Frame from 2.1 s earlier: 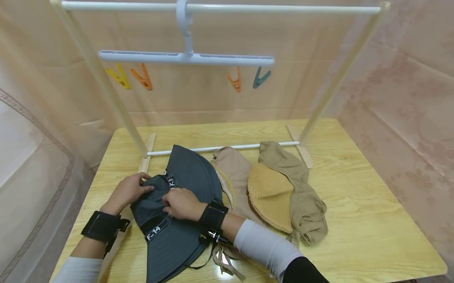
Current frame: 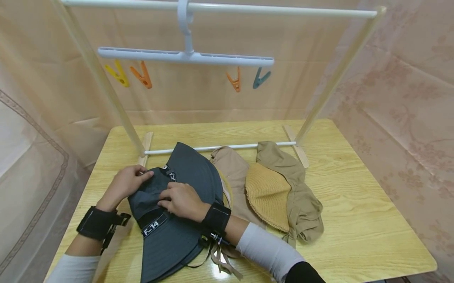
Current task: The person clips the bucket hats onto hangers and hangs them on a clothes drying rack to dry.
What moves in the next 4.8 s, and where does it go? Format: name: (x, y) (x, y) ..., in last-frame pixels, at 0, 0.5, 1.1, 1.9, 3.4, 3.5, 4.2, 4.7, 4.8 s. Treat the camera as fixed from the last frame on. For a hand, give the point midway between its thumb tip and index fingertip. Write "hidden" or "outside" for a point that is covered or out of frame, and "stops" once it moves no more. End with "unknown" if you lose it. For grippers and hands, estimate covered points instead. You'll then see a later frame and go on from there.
dark gray bucket hat with lettered band: (175, 210) (177, 210) (178, 208) (177, 207) (180, 204) (180, 203) (181, 201) stops
left hand: (151, 173) (154, 172) (155, 169) (152, 165) (157, 159) (157, 158) stops
right hand: (159, 202) (162, 202) (163, 198) (164, 195) (167, 185) (168, 184) (169, 181) (172, 178) (172, 177)

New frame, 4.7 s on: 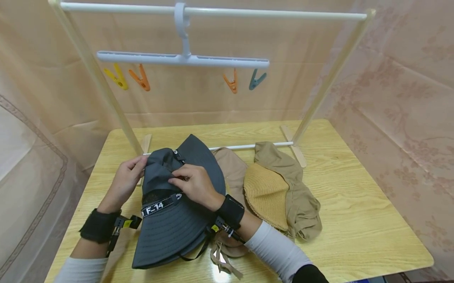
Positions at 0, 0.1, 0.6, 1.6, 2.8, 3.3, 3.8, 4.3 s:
dark gray bucket hat with lettered band: (179, 199) (179, 198) (179, 195) (177, 193) (174, 191) (174, 189) (176, 187) (175, 181)
left hand: (153, 158) (153, 157) (153, 156) (158, 158) (158, 157) (159, 156) (163, 152) (164, 146)
right hand: (170, 178) (170, 178) (173, 175) (172, 170) (170, 169) (172, 168) (178, 166) (182, 163)

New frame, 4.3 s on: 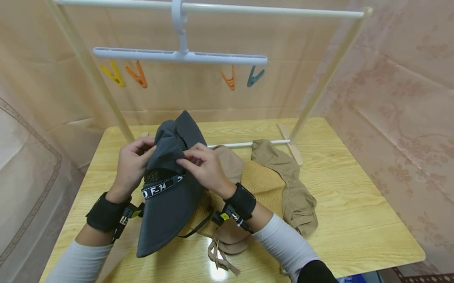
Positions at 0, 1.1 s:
dark gray bucket hat with lettered band: (172, 179) (181, 172)
left hand: (161, 144) (174, 136)
right hand: (180, 160) (194, 155)

